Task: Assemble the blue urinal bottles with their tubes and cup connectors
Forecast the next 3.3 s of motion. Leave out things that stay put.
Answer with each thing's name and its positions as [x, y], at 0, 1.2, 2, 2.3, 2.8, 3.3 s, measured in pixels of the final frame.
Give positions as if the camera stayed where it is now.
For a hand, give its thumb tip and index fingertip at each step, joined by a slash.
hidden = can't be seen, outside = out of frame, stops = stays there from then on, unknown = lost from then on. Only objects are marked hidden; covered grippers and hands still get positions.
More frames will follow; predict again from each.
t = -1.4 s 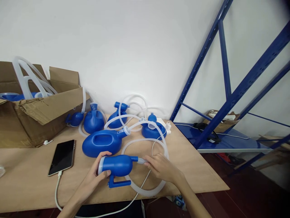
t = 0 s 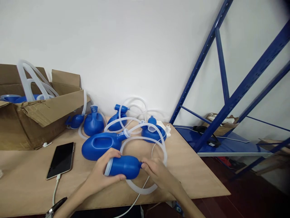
blue cup connector with handle: [123, 167] [116, 165] [114, 166] [115, 167] [118, 171] [121, 172]
left hand: [123, 172]/[119, 158] [114, 164]/[108, 156] [113, 164]/[106, 157] [112, 165]/[107, 157] [116, 169]/[110, 160] [119, 171]/[113, 161]
right hand: [140, 161]/[138, 166] [157, 157]/[155, 155] [155, 161]/[149, 162] [153, 163]/[148, 165] [145, 166]/[138, 168] [138, 164]/[134, 176]

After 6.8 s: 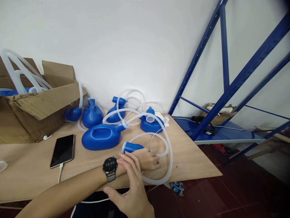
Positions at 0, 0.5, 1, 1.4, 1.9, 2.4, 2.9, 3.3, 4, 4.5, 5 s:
blue cup connector with handle: [133, 148] [133, 148] [133, 148] [133, 148] [148, 160] [176, 154] [187, 150] [190, 147] [164, 125] [176, 121] hidden
blue urinal bottle: [101, 137] [101, 137] [101, 137] [105, 138] [109, 143] [120, 137] [150, 139] [145, 145] [129, 139] [146, 135] [179, 142]
translucent corrugated tube: [169, 147] [169, 147] [169, 147] [169, 147] [171, 147] [207, 147] [210, 145] [194, 138] [173, 123] [180, 110] [190, 123]

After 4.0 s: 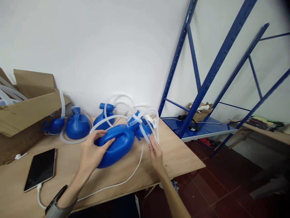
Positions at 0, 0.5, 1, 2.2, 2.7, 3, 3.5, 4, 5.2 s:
blue cup connector with handle: [146, 127] [154, 122] hidden hidden hidden hidden hidden hidden hidden
blue urinal bottle: [115, 144] [131, 138] [165, 142] [160, 136] stops
translucent corrugated tube: [157, 124] [161, 111] [173, 122] [171, 126] stops
blue cup connector with handle: [138, 118] [138, 118] [138, 118] [138, 117] [132, 122] [130, 121] [126, 116] [129, 122] [106, 150]
translucent corrugated tube: [102, 122] [102, 122] [102, 122] [102, 122] [102, 122] [89, 135] [91, 145] [86, 139] [88, 129]
clear plastic cap with tether: hidden hidden [138, 122] [139, 120] [135, 128] [135, 125] hidden hidden [96, 157]
left hand: [113, 137]/[106, 133] [125, 137]/[120, 132] [163, 135]/[160, 129] [100, 144]/[103, 142] [102, 146]/[103, 136] [100, 143]/[88, 131] [100, 144]/[96, 145] [92, 139]/[91, 137] [101, 157]/[106, 143]
right hand: [150, 144]/[148, 135] [161, 143]/[160, 135] [170, 127]/[169, 125] [135, 120]/[137, 114] [130, 126]/[134, 120] [129, 124]/[133, 119] [125, 118]/[128, 113] [127, 128]/[130, 116] [112, 138]/[114, 138]

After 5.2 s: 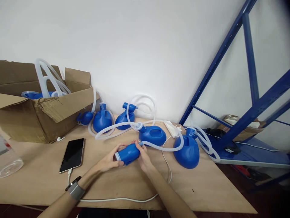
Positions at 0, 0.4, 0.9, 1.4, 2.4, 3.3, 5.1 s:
blue cup connector with handle: [128, 154] [129, 150] [126, 151] [138, 142] [131, 150] [127, 156] [135, 150]
clear plastic cap with tether: [118, 158] [118, 149] [115, 150] [114, 150] hidden hidden [120, 156]
white plastic ring: hidden hidden hidden [129, 138] [117, 150] [112, 152] hidden
left hand: [123, 161]/[127, 145] [119, 145]/[122, 143] [114, 141]/[118, 144] [117, 144]/[116, 144] [123, 149]/[114, 156] [125, 138]/[123, 145] [137, 158]/[142, 144]
right hand: [135, 141]/[135, 142] [133, 145]/[132, 142] [127, 150]/[133, 142] [142, 139]/[144, 138] [135, 147]/[135, 142] [132, 151]/[135, 138] [152, 132]/[150, 139]

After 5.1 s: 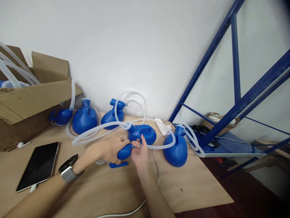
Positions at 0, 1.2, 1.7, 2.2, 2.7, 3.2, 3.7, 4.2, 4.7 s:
blue cup connector with handle: [122, 153] hidden [125, 159] stops
blue urinal bottle: [144, 134] [144, 134] [144, 134] [140, 137] [140, 140] stops
translucent corrugated tube: [95, 129] [95, 131] [93, 131] [89, 124] [89, 126] [90, 124] [92, 122] [80, 126] [88, 174]
right hand: [141, 132]/[140, 139] [147, 143]/[148, 145] [146, 138]/[146, 133] [129, 126]/[132, 126] [134, 126]/[130, 122] [134, 119]/[130, 123] [128, 128]/[129, 129] [127, 134]/[129, 127] [127, 135]/[130, 130]

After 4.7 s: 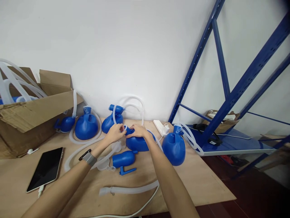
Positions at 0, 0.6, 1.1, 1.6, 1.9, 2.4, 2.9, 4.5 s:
left hand: [126, 131]/[123, 132] [129, 131]/[122, 131] [128, 130]/[123, 131] [131, 128]/[125, 130] stops

